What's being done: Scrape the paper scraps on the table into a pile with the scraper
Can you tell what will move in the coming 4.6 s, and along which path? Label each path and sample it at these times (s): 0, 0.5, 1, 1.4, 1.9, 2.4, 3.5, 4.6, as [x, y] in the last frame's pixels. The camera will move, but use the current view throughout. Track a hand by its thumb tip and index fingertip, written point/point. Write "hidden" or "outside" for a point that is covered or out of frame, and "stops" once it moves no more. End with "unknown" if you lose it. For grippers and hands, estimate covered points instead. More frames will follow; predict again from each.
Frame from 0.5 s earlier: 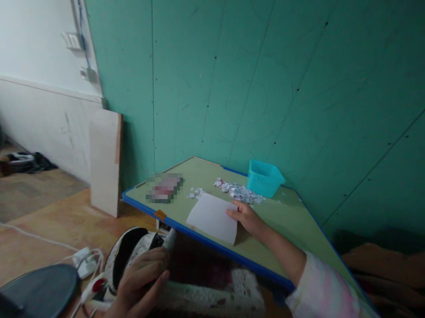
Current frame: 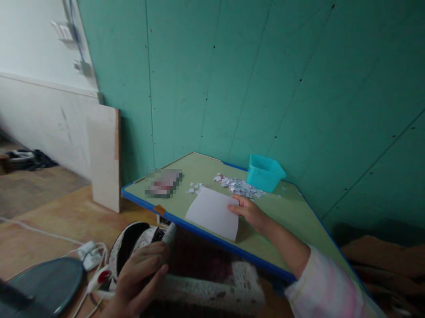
white plastic scraper sheet: [214, 213] [230, 194] [232, 198] [232, 194] [233, 196] [232, 196] [234, 195] [222, 207]
right hand: [226, 208]/[224, 206] [241, 188]/[241, 189] [242, 189]/[242, 192] [241, 188]/[241, 192] [241, 189]/[241, 192] [242, 189]/[242, 191] [243, 190]/[242, 190] [233, 202]/[233, 201]

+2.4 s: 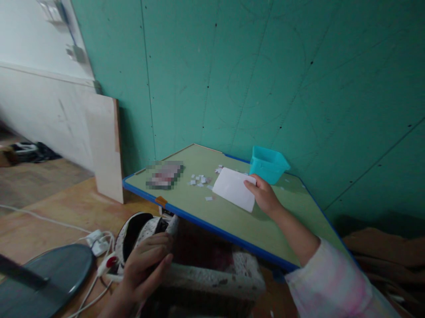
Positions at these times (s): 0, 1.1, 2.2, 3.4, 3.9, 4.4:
white plastic scraper sheet: [234, 188] [236, 187] [224, 199] [220, 205] [218, 209] [217, 214]
left hand: [171, 256]/[171, 273] [175, 253]/[179, 267] [177, 252]/[184, 262] [174, 254]/[173, 274] unknown
right hand: [245, 181]/[245, 183] [246, 182]/[245, 182] [235, 194]/[235, 193] [231, 199]/[231, 198] [231, 204]/[232, 203] [229, 208]/[229, 207]

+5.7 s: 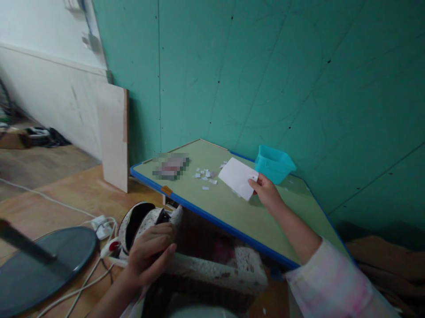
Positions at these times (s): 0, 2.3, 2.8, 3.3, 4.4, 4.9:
white plastic scraper sheet: [238, 178] [233, 191] [236, 189] [228, 197] [219, 205] [229, 187]
right hand: [247, 180]/[247, 177] [248, 191]/[245, 187] [250, 192]/[247, 187] [242, 199]/[241, 196] [237, 203]/[233, 200] [242, 187]/[243, 188]

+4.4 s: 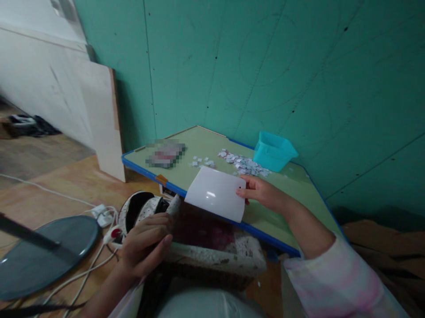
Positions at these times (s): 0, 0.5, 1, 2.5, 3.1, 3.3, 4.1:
white plastic scraper sheet: [216, 193] [227, 175] [236, 164] [232, 176] [231, 170] [234, 179] [232, 177]
right hand: [235, 192]/[232, 189] [241, 175]/[242, 176] [246, 166]/[247, 169] [248, 168]/[248, 171] [246, 169]/[247, 175] [250, 169]/[252, 175] [249, 169]/[250, 174]

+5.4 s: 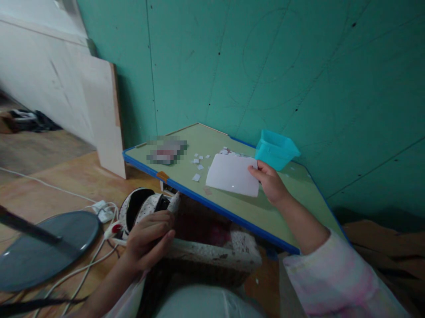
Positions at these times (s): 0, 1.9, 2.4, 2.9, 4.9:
white plastic scraper sheet: [232, 174] [230, 171] [229, 174] [229, 176] [214, 192]
left hand: [173, 230]/[169, 249] [175, 230]/[173, 245] [175, 230]/[172, 247] [174, 230]/[172, 247] [175, 230]/[179, 238]
right hand: [249, 167]/[248, 169] [245, 168]/[244, 170] [243, 176]/[242, 175] [244, 176]/[244, 175] [232, 189]/[232, 189]

